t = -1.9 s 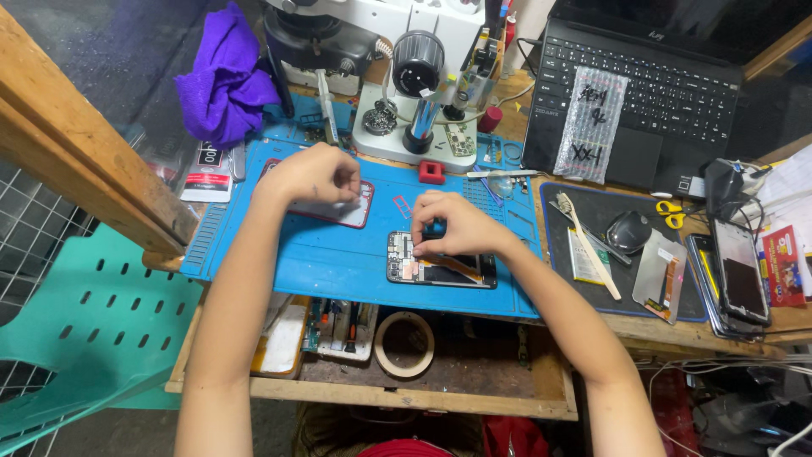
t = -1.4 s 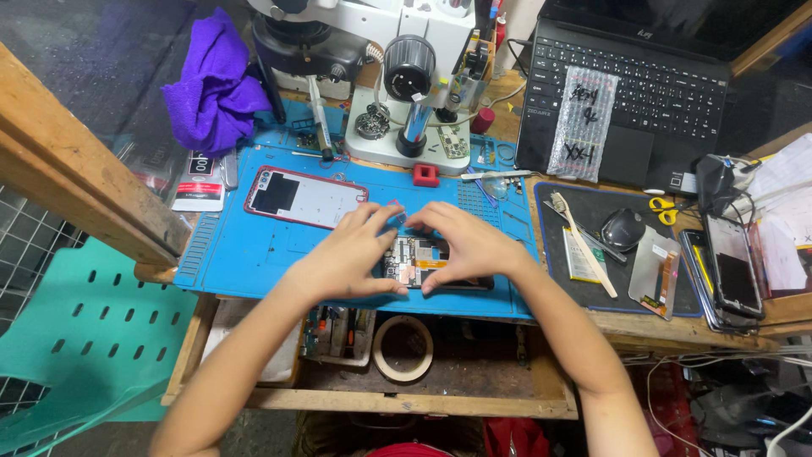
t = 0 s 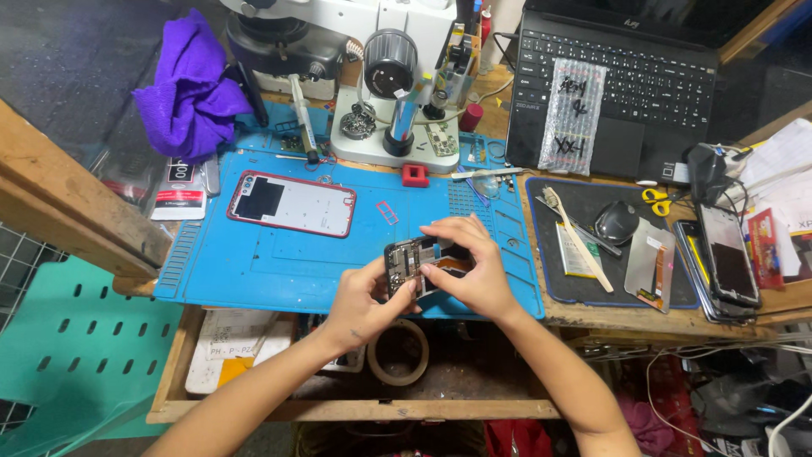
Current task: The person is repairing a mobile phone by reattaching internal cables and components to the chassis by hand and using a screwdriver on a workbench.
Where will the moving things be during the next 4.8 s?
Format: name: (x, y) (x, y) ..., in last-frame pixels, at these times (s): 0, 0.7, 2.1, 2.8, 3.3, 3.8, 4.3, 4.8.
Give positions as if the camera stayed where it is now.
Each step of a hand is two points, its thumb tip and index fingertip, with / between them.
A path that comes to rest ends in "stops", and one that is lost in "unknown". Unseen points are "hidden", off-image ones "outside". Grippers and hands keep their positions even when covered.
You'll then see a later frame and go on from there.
screwdriver with yellow cap: hidden hidden hidden hidden hidden (602, 261) (425, 248) (426, 248)
left hand: (415, 285)/(421, 264) (417, 290)/(423, 263) (405, 275)/(399, 265) (405, 273)/(397, 266) (405, 275)/(401, 257) stops
right hand: (425, 269)/(423, 231) (422, 275)/(423, 237) (613, 243)/(619, 224) unknown

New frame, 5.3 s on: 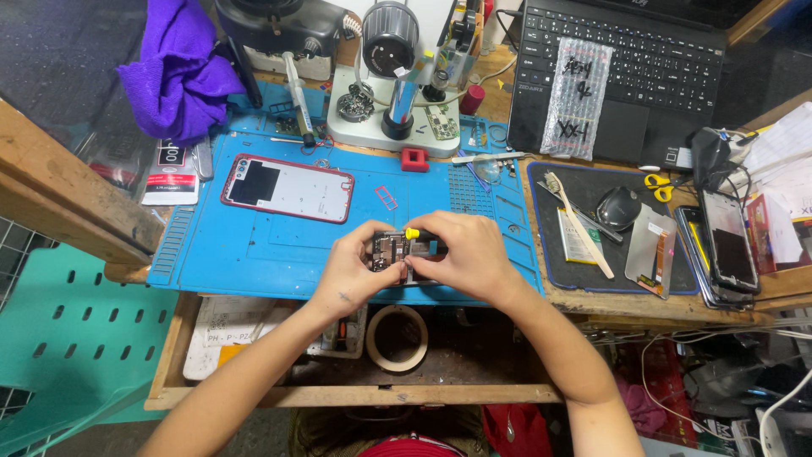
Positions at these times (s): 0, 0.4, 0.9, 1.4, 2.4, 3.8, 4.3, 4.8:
screwdriver with yellow cap: (422, 236) (421, 237) (421, 239) (421, 241) (425, 248) (433, 276) stops
right hand: (410, 260)/(410, 231) (407, 261)/(407, 230) (409, 259)/(406, 231) (410, 259)/(405, 232) (417, 259)/(410, 231) (420, 273)/(414, 236) stops

